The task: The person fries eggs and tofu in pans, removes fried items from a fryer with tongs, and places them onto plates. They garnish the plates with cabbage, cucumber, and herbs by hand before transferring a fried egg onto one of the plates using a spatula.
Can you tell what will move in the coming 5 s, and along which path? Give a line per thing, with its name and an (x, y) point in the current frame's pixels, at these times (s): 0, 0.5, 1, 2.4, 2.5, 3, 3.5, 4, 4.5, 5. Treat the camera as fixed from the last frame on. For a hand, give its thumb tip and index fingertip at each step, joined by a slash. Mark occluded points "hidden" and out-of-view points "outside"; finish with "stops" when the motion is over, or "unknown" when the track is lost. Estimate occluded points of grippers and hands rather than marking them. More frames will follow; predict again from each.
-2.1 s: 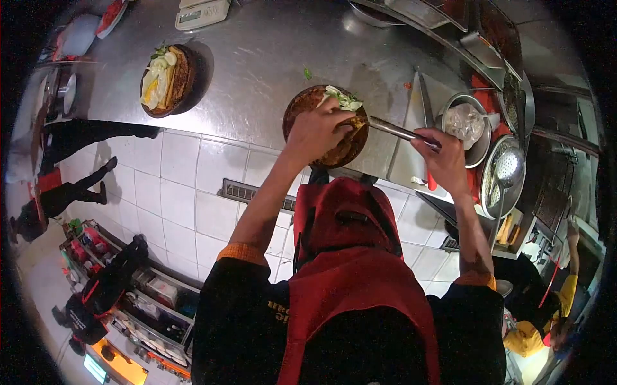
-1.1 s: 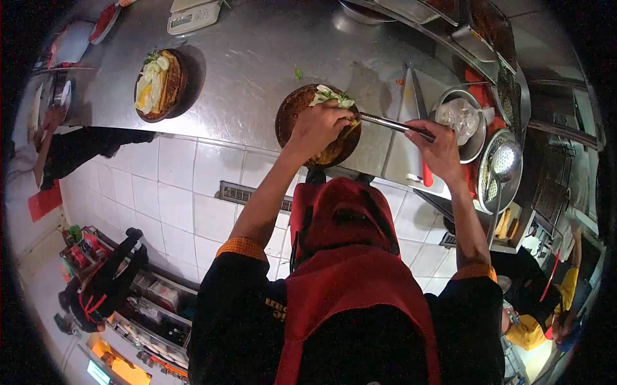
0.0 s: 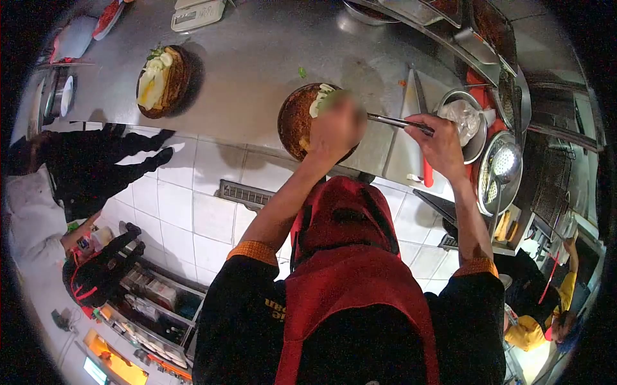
metal tongs: (395, 122) (391, 128) (373, 129) (458, 220) (460, 219) (445, 218) (447, 213) (449, 215) (445, 215) (453, 222)
left hand: (368, 120)/(352, 103) (327, 124)/(316, 113) (305, 153)/(297, 142) (335, 133)/(341, 119) (337, 123)/(343, 107) (332, 90)/(332, 68) (340, 93)/(341, 74) (327, 80)/(327, 71) (325, 106)/(330, 100) (309, 86)/(316, 76)
right hand: (410, 125)/(411, 119) (413, 137)/(407, 120) (395, 133)/(386, 120) (465, 236)/(469, 227) (466, 237)/(469, 227) (448, 237)/(451, 229) (451, 234)/(455, 225) (452, 235)/(455, 227) (448, 235)/(452, 226) (455, 240)/(459, 232)

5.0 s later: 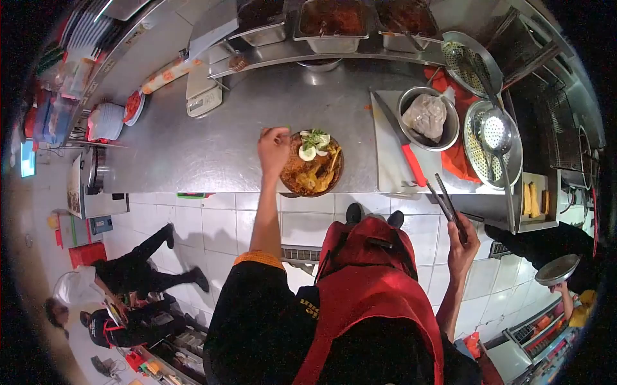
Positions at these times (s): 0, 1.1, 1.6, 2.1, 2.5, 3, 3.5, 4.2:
metal tongs: (446, 204) (491, 156) hidden hidden hidden hidden hidden hidden
left hand: (287, 135)/(291, 126) (259, 116)/(257, 115) (424, 182)/(425, 166) (527, 268)/(528, 259) (539, 262)/(537, 259) (539, 268)/(537, 266) (523, 264)/(521, 262) (542, 255)/(542, 256)
right hand: (454, 221)/(457, 212) (493, 176)/(504, 170) (500, 289)/(506, 281) (524, 291)/(528, 284) (519, 286)/(521, 281) (536, 295)/(535, 291) (578, 254)/(578, 250) (584, 200)/(586, 198)

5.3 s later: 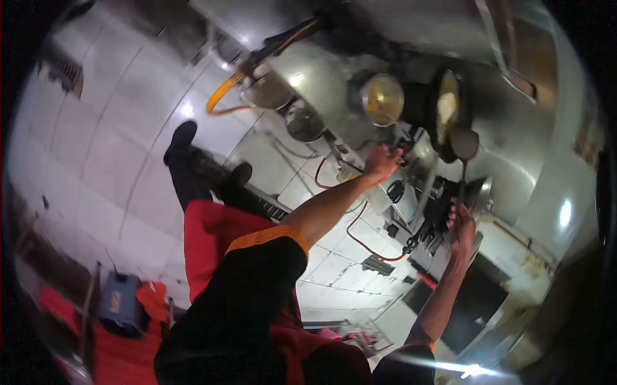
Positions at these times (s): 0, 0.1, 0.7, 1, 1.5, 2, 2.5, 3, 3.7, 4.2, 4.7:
long metal spatula: (464, 168) (464, 164) (465, 160) (464, 160) (470, 152) (500, 161) (491, 172) (504, 179) (490, 166) hidden hidden
fried egg: (446, 108) (446, 108) (446, 108) (446, 108) (446, 108) (462, 90) (470, 108) (480, 109) (478, 107) hidden hidden
left hand: (403, 149)/(392, 161) (399, 148)/(387, 156) (393, 155)/(385, 148) (395, 158)/(383, 152) (273, 220)/(266, 216) (148, 239)/(147, 239) (148, 264)/(145, 259) (155, 276)/(153, 277) (234, 41)/(215, 67) unknown
right hand: (462, 204)/(456, 196) (462, 200)/(456, 195) (462, 194)/(458, 185) (461, 189)/(458, 182) (462, 166)/(458, 168) (467, 168)/(461, 167) (462, 168)/(461, 168) (459, 157)/(458, 158) (461, 155)/(457, 161) unknown

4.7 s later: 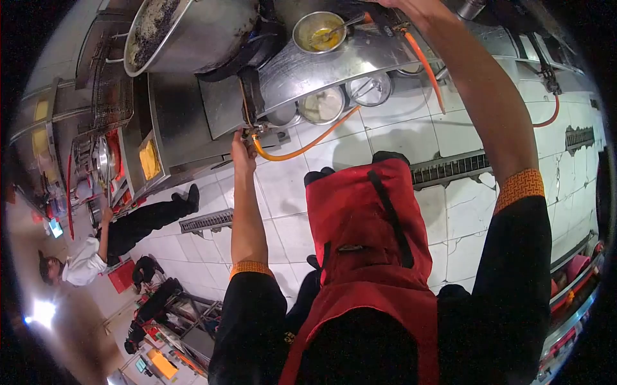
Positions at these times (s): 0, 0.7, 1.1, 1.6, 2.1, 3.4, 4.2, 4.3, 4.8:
long metal spatula: hidden outside outside outside outside (304, 318) (105, 244) (99, 227) (99, 200)
fried egg: hidden outside outside outside outside (279, 291) (107, 223) (100, 208) (107, 190)
left hand: (240, 126)/(241, 139) (232, 134)/(242, 137) (275, 195)/(281, 200) (309, 269)/(313, 268) (326, 281)/(330, 279) (218, 284)/(219, 281) (183, 296)/(186, 295) (164, 288)/(168, 287) (175, 285)/(177, 283)
right hand: outside outside outside outside outside (325, 339)/(321, 337) (107, 243)/(108, 244) (101, 226)/(101, 227) (100, 202)/(102, 201)

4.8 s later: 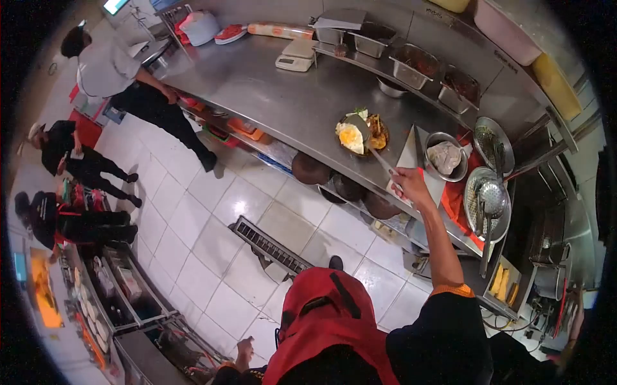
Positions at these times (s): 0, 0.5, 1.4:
left hand: (248, 338)/(253, 336) (233, 263)/(236, 266) (252, 295)/(255, 298)
right hand: (394, 174)/(389, 173) (386, 176)/(388, 166) (481, 160)/(486, 157)

